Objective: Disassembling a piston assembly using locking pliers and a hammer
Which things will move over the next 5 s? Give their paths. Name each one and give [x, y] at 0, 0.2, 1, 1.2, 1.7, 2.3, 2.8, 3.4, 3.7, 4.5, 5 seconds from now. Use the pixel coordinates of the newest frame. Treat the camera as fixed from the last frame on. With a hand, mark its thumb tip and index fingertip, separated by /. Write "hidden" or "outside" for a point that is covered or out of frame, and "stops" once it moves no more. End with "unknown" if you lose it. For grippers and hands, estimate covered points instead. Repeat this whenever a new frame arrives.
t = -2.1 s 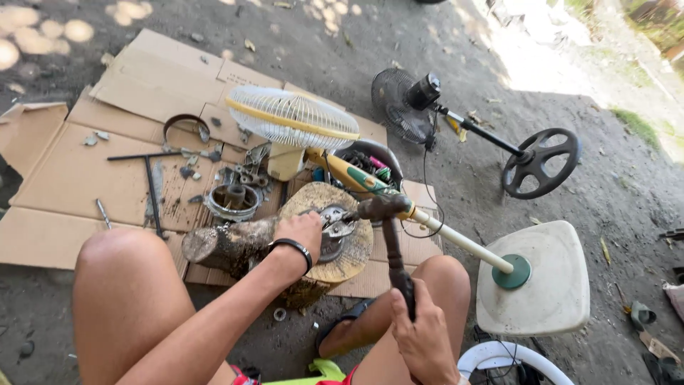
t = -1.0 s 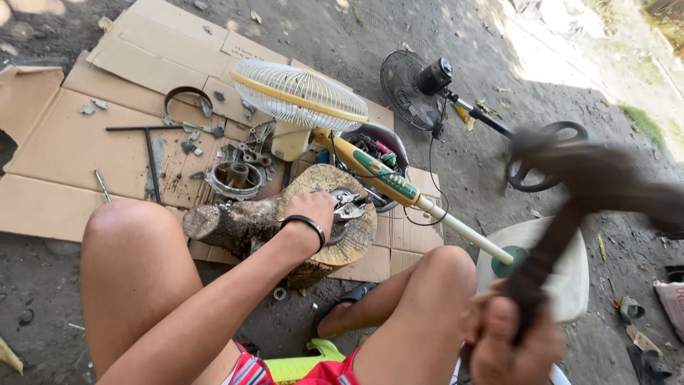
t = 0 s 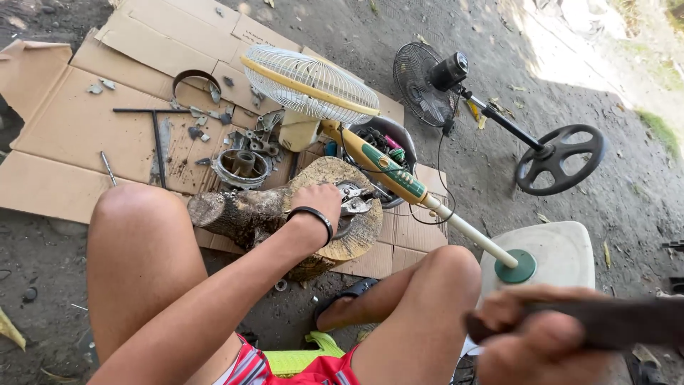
ball-peen hammer: [631, 323] [397, 238] [456, 243] [404, 261] [611, 298] [443, 250] [398, 254] [590, 299] [385, 256] [412, 256] [380, 232]
locking pliers with clamped bolt: [345, 202] [350, 204] [349, 205] [342, 199] [340, 200] [341, 200] [347, 201] [345, 202] [340, 205] [325, 197] [309, 197]
left hand: [326, 210]/[318, 204] [332, 212]/[324, 209] [328, 215]/[320, 205] [321, 210]/[316, 203] [322, 215]/[314, 206] [323, 211]/[315, 206] [328, 212]/[320, 209] [327, 213]/[320, 209] [327, 218]/[316, 218] [306, 215]/[301, 203] [293, 212]/[287, 200]
right hand: [559, 310]/[506, 316] [386, 275]/[392, 281] [425, 277]/[427, 286] [384, 300]/[385, 319] [485, 282]/[504, 296] [409, 293]/[420, 316] [391, 292]/[392, 295] [529, 257]/[553, 270] [379, 306]/[381, 310] [385, 292]/[395, 304] [354, 253]/[361, 261]

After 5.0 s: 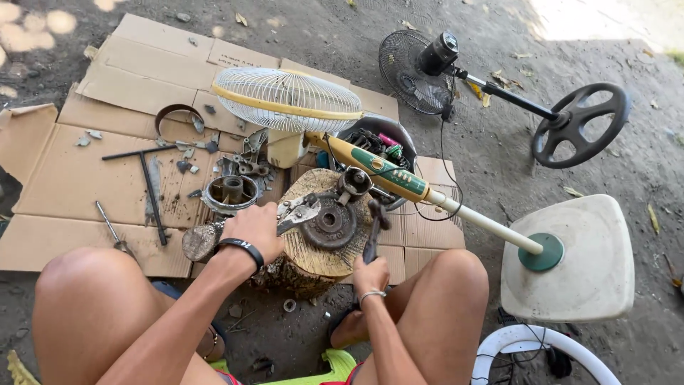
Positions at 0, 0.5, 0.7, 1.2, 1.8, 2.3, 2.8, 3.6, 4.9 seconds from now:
ball-peen hammer: [373, 237] [351, 256] stops
locking pliers with clamped bolt: [289, 215] [288, 214] [285, 210] [280, 204] [277, 206] [275, 206] [275, 210] [282, 213] [302, 212]
metal piston: [355, 183] [355, 183] [352, 180] [347, 194] [338, 207] [338, 209] [343, 209] [336, 203] [338, 202]
right hand: [355, 259]/[364, 266] [348, 237]/[365, 229] [339, 211]/[360, 184] [343, 227]/[350, 200] [321, 242]/[327, 224] [339, 235]/[351, 228] [350, 218]/[351, 214] [345, 214]/[360, 186] [337, 220]/[356, 207]

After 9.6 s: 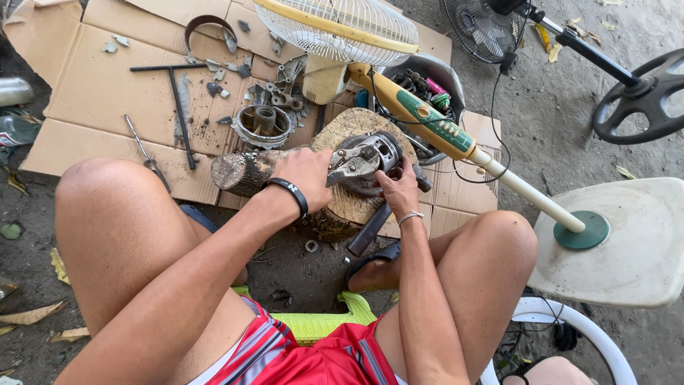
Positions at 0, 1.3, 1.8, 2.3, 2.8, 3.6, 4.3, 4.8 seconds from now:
ball-peen hammer: [382, 216] [382, 216] [382, 216] [382, 216] [380, 210] [425, 206] [423, 226] [408, 220]
locking pliers with clamped bolt: [345, 165] [355, 174] [349, 172] [347, 168] [347, 173] [355, 172] [360, 175] [366, 179]
left hand: [322, 187]/[321, 166] [357, 185]/[346, 192] [347, 197]/[344, 189] [337, 198]/[337, 192] [355, 180]/[342, 189] [353, 181]/[345, 189] [360, 183]/[349, 199] [366, 190]/[357, 199]
right hand: [378, 176]/[392, 157] [375, 166]/[395, 152] [375, 164]/[396, 151] [378, 169]/[397, 151] [394, 185]/[409, 188] [404, 208]/[405, 218] [407, 259]/[419, 244] [398, 253]/[408, 241]

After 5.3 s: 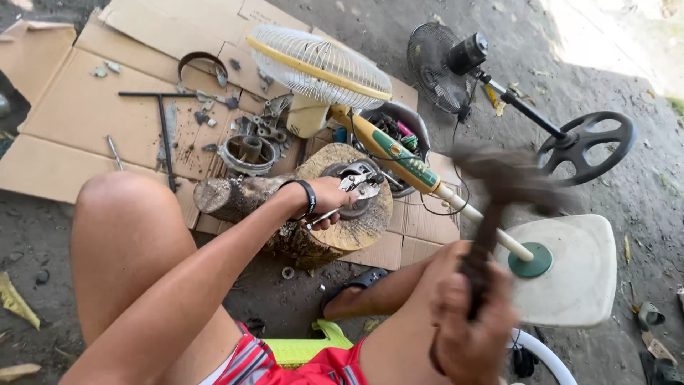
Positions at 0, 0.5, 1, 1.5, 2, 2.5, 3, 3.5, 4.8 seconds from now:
ball-peen hammer: [486, 235] [388, 238] [527, 230] [394, 234] [580, 263] [428, 222] [403, 219] [497, 214] [385, 213]
right hand: [455, 278]/[460, 264] [383, 271]/[391, 262] [473, 272]/[485, 258] [386, 260]/[389, 262] [521, 266]/[499, 250] [416, 257]/[426, 253] [396, 247]/[397, 255] [457, 258]/[466, 251] [381, 241]/[388, 255]

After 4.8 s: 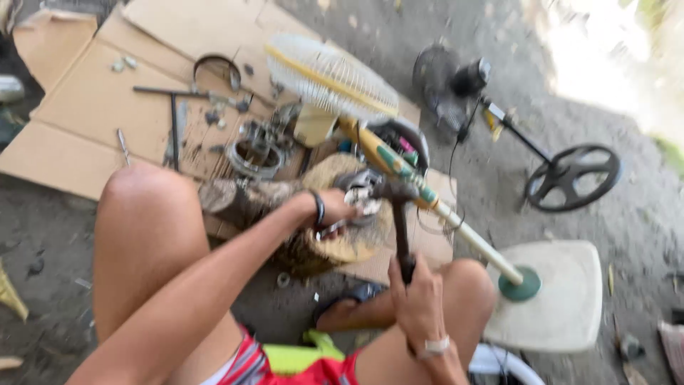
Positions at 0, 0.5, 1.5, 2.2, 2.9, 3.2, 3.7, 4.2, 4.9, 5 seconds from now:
ball-peen hammer: [402, 233] [534, 246] [401, 236] [361, 249] [375, 233] stops
locking pliers with clamped bolt: [357, 203] [356, 201] [333, 192] [311, 176] [299, 155] [296, 140] [290, 127] stops
metal piston: [367, 187] [367, 187] [367, 187] [367, 187] [367, 187] hidden hidden hidden [314, 129] hidden
left hand: [361, 213]/[348, 228] [359, 212]/[345, 228] [338, 196]/[333, 205] [317, 188]/[307, 193] [309, 171]/[304, 168] [311, 166]/[310, 143] [303, 151]/[301, 124] [305, 149]/[305, 132] [300, 154]/[298, 137] [304, 150]/[300, 131]
right hand: [392, 261]/[398, 275] [478, 274]/[482, 276] [385, 252]/[387, 261] [348, 260]/[360, 262] [350, 175]/[357, 174] [321, 166]/[330, 175] [330, 173]/[334, 177] [332, 165]/[335, 175] [318, 164]/[321, 174] [310, 170]/[317, 178]

